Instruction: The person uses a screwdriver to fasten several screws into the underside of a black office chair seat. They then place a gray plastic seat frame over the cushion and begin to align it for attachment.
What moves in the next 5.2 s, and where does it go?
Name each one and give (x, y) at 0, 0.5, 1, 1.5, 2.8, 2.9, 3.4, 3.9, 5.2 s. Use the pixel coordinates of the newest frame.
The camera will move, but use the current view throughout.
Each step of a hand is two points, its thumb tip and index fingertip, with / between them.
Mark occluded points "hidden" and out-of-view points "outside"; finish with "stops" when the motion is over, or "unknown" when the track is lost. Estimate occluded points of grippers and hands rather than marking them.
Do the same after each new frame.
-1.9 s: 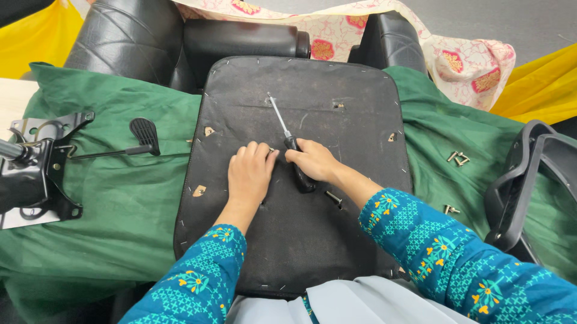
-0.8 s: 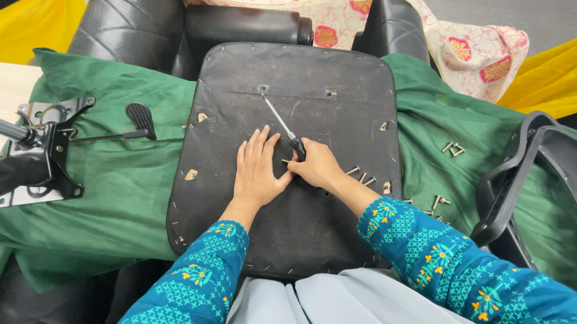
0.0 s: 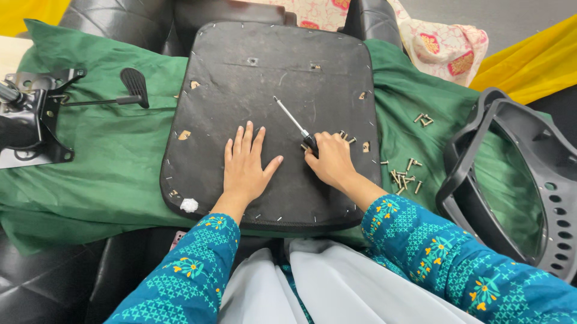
black-handled screwdriver: (307, 139) (324, 128) (324, 130) (315, 131) (321, 131) (332, 130) (361, 123) (364, 116) (373, 120)
single metal screw: (304, 148) (312, 144) (312, 144) hidden (315, 144) (317, 144) (341, 134) hidden hidden
handful of metal screws: (346, 137) (346, 137) (346, 137) (346, 137) (346, 137) (346, 137) (346, 137) (354, 123) hidden
left hand: (280, 159)/(261, 128) (279, 168)/(261, 138) (276, 169)/(259, 139) (268, 165)/(237, 133) (269, 130)/(245, 122) (284, 135)/(256, 120) (339, 145)/(319, 115) (356, 149)/(340, 113) (330, 113)/(320, 125)
right hand: (308, 152)/(314, 148) (319, 146)/(324, 143) (318, 147)/(325, 145) (309, 149)/(321, 148) (314, 148)/(330, 143) (322, 149)/(339, 144) (344, 147)/(356, 138) (353, 139)/(353, 125) (358, 139)/(362, 133)

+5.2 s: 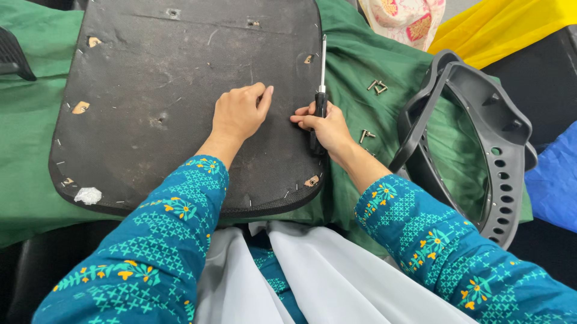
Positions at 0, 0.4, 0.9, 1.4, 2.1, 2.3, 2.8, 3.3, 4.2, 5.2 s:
black-handled screwdriver: (321, 97) (293, 96) (234, 99) (301, 83) (389, 92) (399, 98) (431, 88) (441, 106) (344, 18) (238, 35)
gray plastic armrest frame: (505, 180) (505, 180) (505, 180) (505, 180) (505, 180) (505, 180) (505, 180) (550, 163) (515, 123) (232, 23)
handful of metal screws: hidden (209, 87) (193, 94) (233, 108) (360, 111) (357, 112) (347, 115) stops
left hand: (270, 88)/(258, 102) (187, 57)/(205, 76) (184, 81)/(201, 65) (224, 87)/(249, 81) (353, 97)/(363, 90) (370, 102)/(377, 103) (390, 103)/(390, 108) (418, 133)/(410, 131) (305, 121)/(312, 90) (124, 96)/(120, 77)
right hand: (304, 120)/(309, 112) (270, 120)/(285, 113) (237, 120)/(245, 114) (275, 104)/(287, 98) (364, 101)/(371, 106) (375, 109)/(384, 112) (406, 103)/(414, 102) (413, 104)/(427, 121) (302, 38)/(326, 62) (250, 33)/outside

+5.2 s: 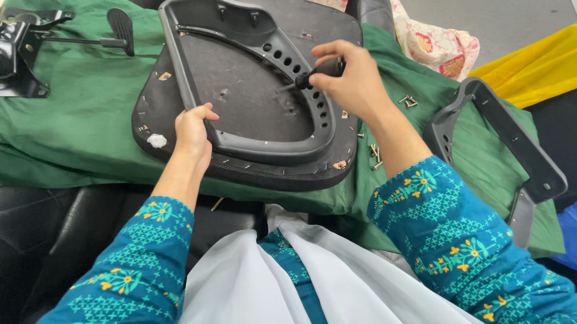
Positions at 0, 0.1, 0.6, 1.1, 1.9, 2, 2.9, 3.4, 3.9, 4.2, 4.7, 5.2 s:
black-handled screwdriver: (305, 80) (316, 68) (331, 51) (332, 45) (330, 45) (330, 45) (321, 42) (319, 37) (324, 7) (325, 3) (322, 26) (313, 33)
gray plastic armrest frame: (302, 72) (307, 73) (314, 66) (315, 66) (315, 63) (315, 63) (314, 62) (313, 62) (311, 58) stops
left hand: (212, 115)/(211, 104) (222, 110)/(217, 98) (275, 94)/(264, 64) (303, 127)/(296, 139) (303, 127)/(296, 139) (303, 127)/(296, 139) (303, 127)/(296, 137) (304, 129)/(296, 140) (301, 128)/(292, 139) (301, 129)/(292, 139) (298, 127)/(289, 138) (295, 123)/(292, 132)
right hand: (314, 79)/(318, 52) (326, 57)/(338, 32) (332, 34)/(346, 4) (332, 28)/outside (330, 28)/outside (328, 27)/outside (308, 12)/outside (308, 10)/outside outside outside outside outside

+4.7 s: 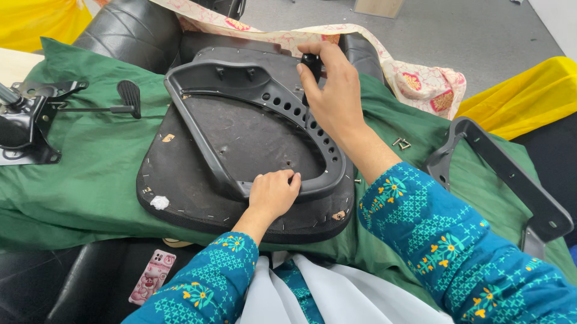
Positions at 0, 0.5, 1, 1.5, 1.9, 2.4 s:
black-handled screwdriver: (308, 92) (301, 97) (304, 84) (306, 73) (304, 87) (302, 93)
right hand: (299, 68)/(303, 49) (288, 64)/(291, 54) (290, 68)/(297, 57) (299, 63)/(295, 49) (290, 68)/(293, 58) (287, 70)/(291, 54)

